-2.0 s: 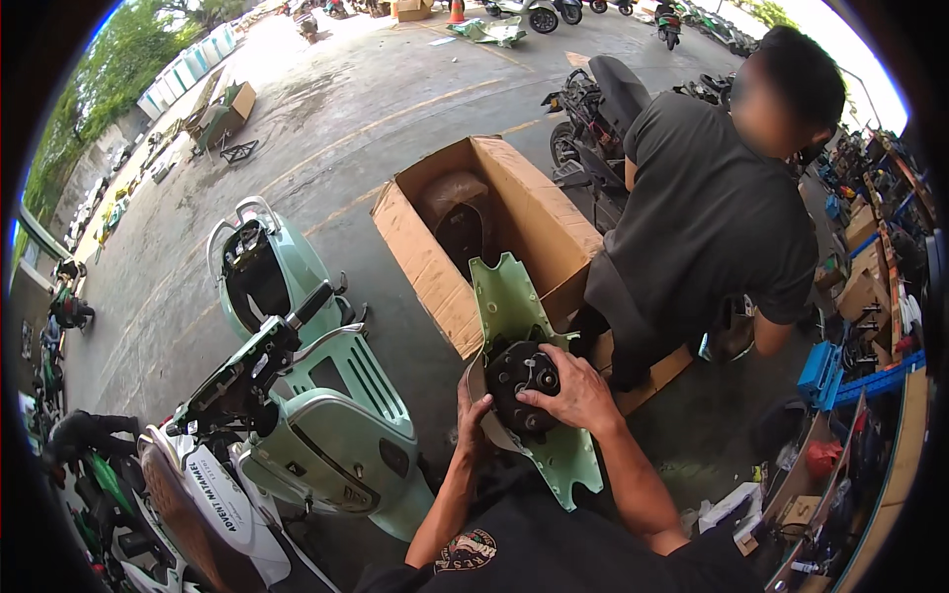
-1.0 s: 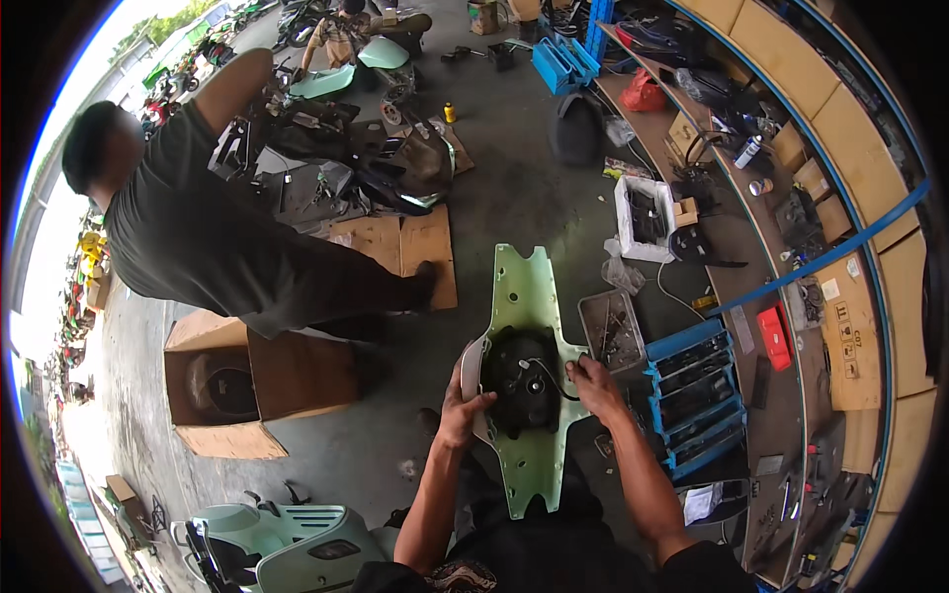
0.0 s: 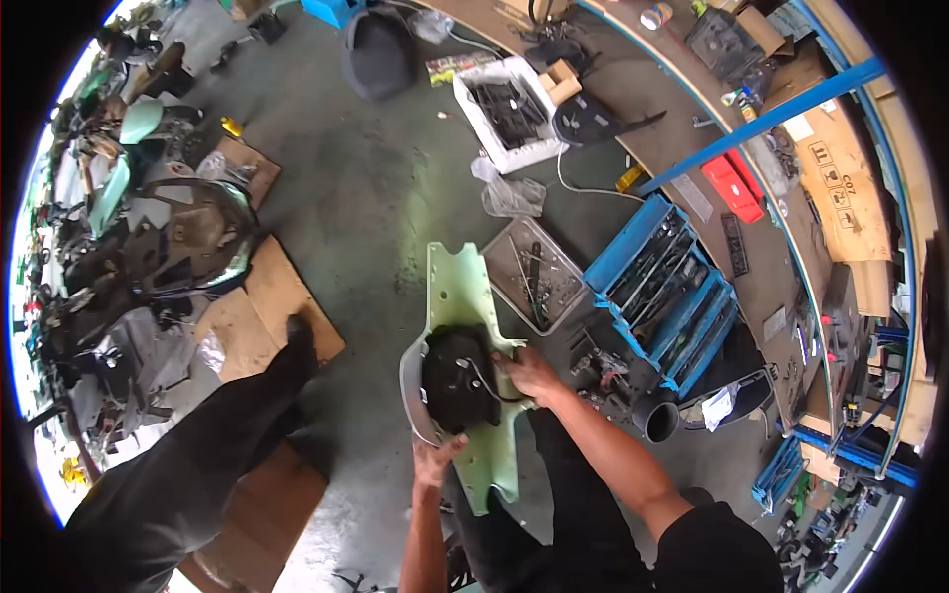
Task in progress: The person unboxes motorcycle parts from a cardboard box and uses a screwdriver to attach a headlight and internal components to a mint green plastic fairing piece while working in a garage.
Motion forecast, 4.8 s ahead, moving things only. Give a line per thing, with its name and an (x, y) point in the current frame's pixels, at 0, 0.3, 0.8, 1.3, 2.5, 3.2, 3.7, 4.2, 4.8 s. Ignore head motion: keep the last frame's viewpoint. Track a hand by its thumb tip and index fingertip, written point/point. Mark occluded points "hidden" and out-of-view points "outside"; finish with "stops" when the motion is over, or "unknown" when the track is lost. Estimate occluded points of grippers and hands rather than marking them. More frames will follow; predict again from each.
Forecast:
mint green fairing with headlight: (461, 378) (460, 323) (470, 294) (463, 302) (477, 311) stops
left hand: (465, 440)/(440, 409) (468, 369)/(470, 364) (463, 345)/(465, 333) (460, 350)/(456, 332) (469, 355)/(453, 327) (462, 357)/(450, 328) stops
right hand: (494, 358)/(504, 358) (484, 302)/(484, 303) (504, 288)/(498, 287) (568, 283)/(573, 281) (479, 278)/(479, 274) (479, 283)/(478, 277) (483, 281)/(482, 277) (482, 282)/(484, 278) (503, 271)/(507, 267)

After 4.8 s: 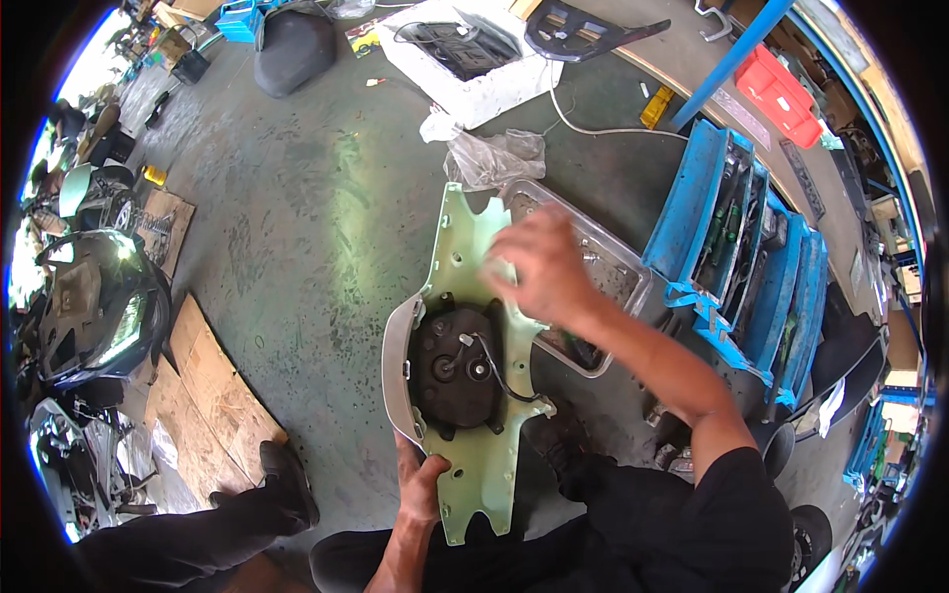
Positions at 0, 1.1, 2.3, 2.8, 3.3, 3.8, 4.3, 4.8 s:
mint green fairing with headlight: (460, 365) (452, 356) (426, 363) (438, 367) (427, 373) stops
long green-handled screwdriver: (564, 345) (564, 345) (546, 286) (551, 204) (581, 169) (609, 194) (601, 200) (532, 232)
left hand: (446, 467)/(414, 405) (445, 450)/(411, 392) (425, 455)/(387, 398) stops
right hand: (495, 272)/(502, 262) (498, 298)/(493, 287) (573, 350)/(587, 327) (573, 195)/(589, 167) (585, 143)/(620, 78) (661, 153)/(778, 80) (641, 163)/(755, 80) (590, 233)/(669, 68)

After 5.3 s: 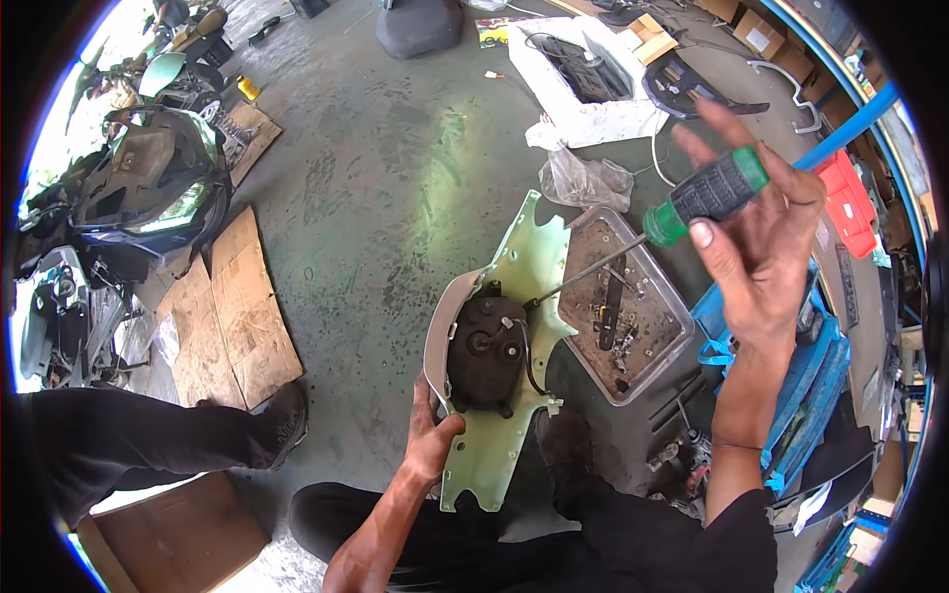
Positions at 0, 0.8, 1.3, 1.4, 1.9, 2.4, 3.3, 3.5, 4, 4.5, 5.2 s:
mint green fairing with headlight: (491, 351) (479, 353) (466, 338) (458, 336) (456, 340) (461, 341) (454, 339) (459, 336) (458, 331) (457, 327) (478, 336)
long green-handled screwdriver: (648, 237) (622, 266) (589, 316) (582, 310) (579, 322) (574, 324) (568, 325) (570, 314) (588, 282) (611, 285) (571, 279)
left hand: (459, 427)/(438, 363) (450, 420)/(420, 358) (444, 407)/(409, 341) (440, 408)/(405, 344) (436, 410)/(400, 345) (436, 410)/(402, 344) (433, 407)/(400, 343) (436, 406)/(404, 341) (426, 404)/(412, 347) (416, 408)/(412, 354) (444, 407)/(434, 354)
right hand: (696, 227)/(770, 157) (698, 263)/(713, 208) (711, 321)/(709, 296) (708, 334)/(705, 299) (701, 338)/(701, 298) (693, 337)/(691, 298) (686, 323)/(675, 292) (700, 322)/(674, 294) (688, 299)/(675, 268) (633, 342)/(643, 326) (581, 311)/(582, 305)

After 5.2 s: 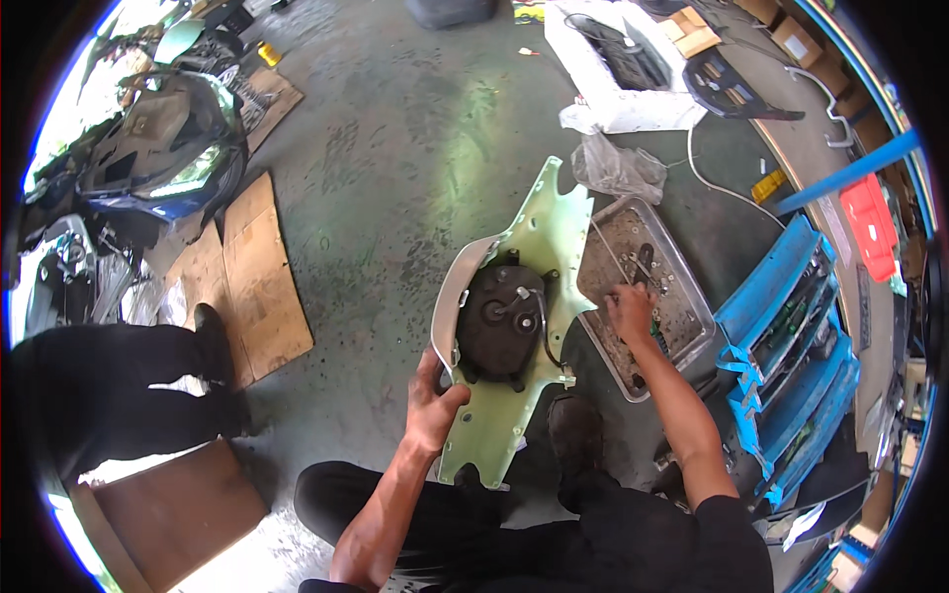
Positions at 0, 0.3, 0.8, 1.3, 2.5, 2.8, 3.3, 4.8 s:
mint green fairing with headlight: (504, 322) (508, 324) (516, 324) (518, 323) (482, 310) (487, 311) (483, 309) (487, 253)
long green-handled screwdriver: (617, 267) (617, 267) (617, 267) (617, 267) (719, 259) (644, 364) (613, 362) (507, 359)
left hand: (463, 394)/(456, 338) (466, 393)/(462, 335) (471, 398)/(461, 334) (471, 395)/(462, 332) (450, 383)/(437, 321) (449, 384)/(446, 323) (447, 383)/(440, 323) (473, 326)/(432, 273)
right hand: (605, 302)/(606, 295) (564, 343)/(567, 340) (493, 395)/(496, 389) (492, 391)/(493, 386) (788, 276)/(806, 245) (792, 348)/(837, 287) (731, 351)/(787, 311) (691, 403)/(567, 177)

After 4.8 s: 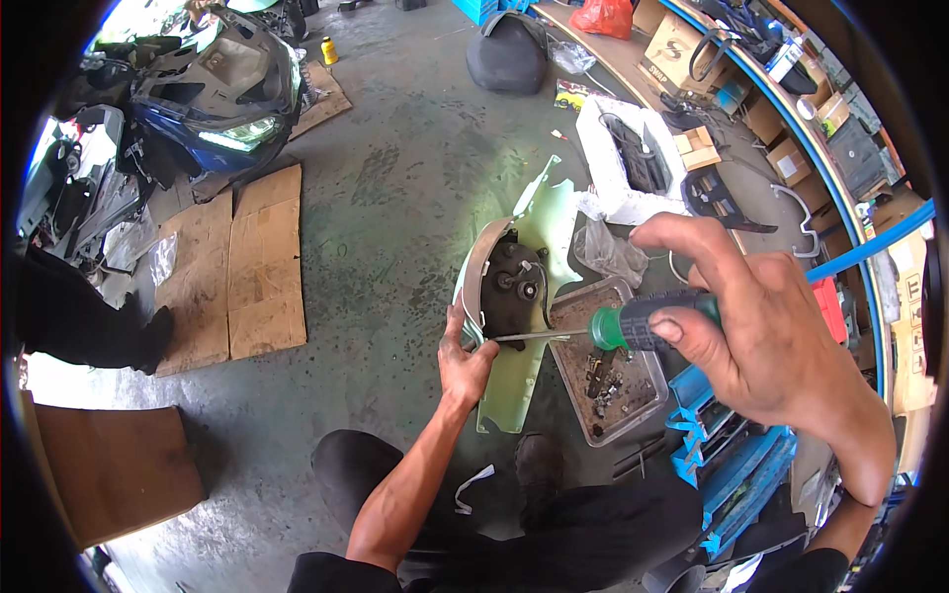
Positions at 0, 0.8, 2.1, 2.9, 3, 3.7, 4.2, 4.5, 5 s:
long green-handled screwdriver: (601, 329) (571, 331) (589, 326) (577, 330) (582, 325) (592, 338) stops
left hand: (492, 348)/(462, 298) (511, 337)/(470, 286) (498, 342)/(462, 287) (495, 345)/(461, 289) stops
right hand: (697, 338)/(664, 244) (678, 328)/(720, 282) (662, 307)/(712, 313) (668, 359)/(664, 308) (670, 350)/(661, 297) (653, 348)/(677, 328) (659, 369)/(652, 315) (664, 356)/(646, 312) (633, 351)/(648, 323)

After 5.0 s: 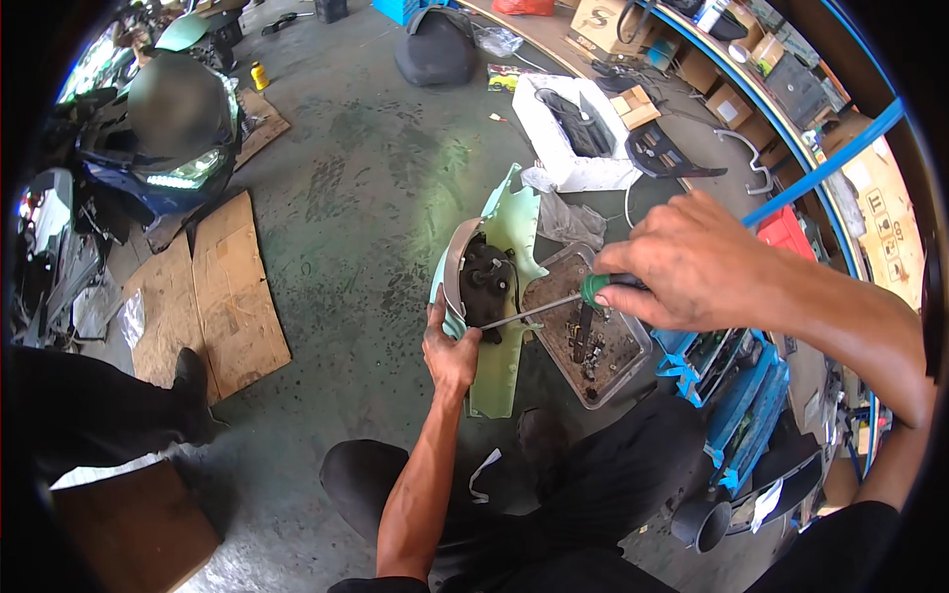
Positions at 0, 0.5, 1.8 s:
mint green fairing with headlight: (486, 286) (449, 292) (502, 385)
long green-handled screwdriver: (571, 298) (623, 300) (601, 322)
left hand: (474, 333)/(439, 288) (428, 347)/(401, 302) (450, 379)/(461, 377)
right hand: (614, 297)/(622, 270) (656, 344)/(667, 329) (536, 356)/(521, 365)

